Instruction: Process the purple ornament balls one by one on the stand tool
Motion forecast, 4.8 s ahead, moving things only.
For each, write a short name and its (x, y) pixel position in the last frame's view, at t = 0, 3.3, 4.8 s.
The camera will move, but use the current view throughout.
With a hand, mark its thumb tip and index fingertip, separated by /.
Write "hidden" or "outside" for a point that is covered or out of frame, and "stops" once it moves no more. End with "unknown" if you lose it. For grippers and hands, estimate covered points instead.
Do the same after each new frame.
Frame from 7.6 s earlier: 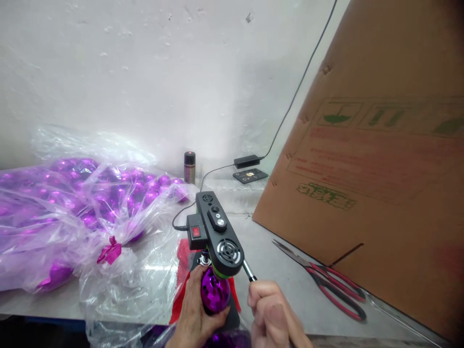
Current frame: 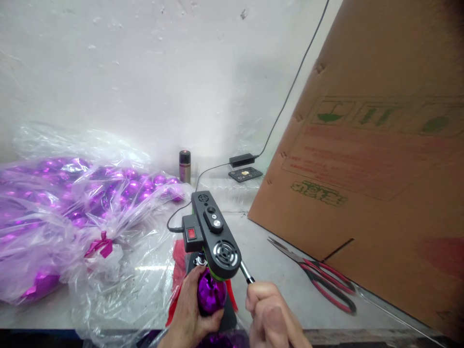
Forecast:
purple faceted ornament ball: hidden (170, 278) (191, 339)
black-handled lever of the stand tool: (261, 300) (274, 314) (278, 312)
left hand: (212, 304)/(203, 268) (168, 271)/(164, 260) outside
right hand: (264, 299)/(248, 333) (268, 281)/(250, 324) (249, 300)/(258, 281)

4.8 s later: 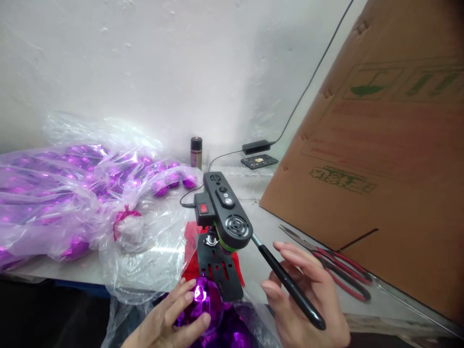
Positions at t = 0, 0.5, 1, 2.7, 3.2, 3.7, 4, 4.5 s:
purple faceted ornament ball: (201, 304) (204, 298) (190, 254) (219, 269) (219, 271) (221, 268) stops
black-handled lever of the stand tool: (289, 283) (290, 285) (292, 280) hidden hidden hidden (273, 276) (273, 276)
left hand: (195, 320)/(199, 320) (196, 314)/(201, 304) (183, 248)/(184, 244) (224, 274)/(211, 249) (225, 277)/(211, 250) (223, 274)/(213, 249) stops
right hand: (259, 271)/(270, 256) (262, 285)/(269, 265) (281, 251)/(265, 284) unknown

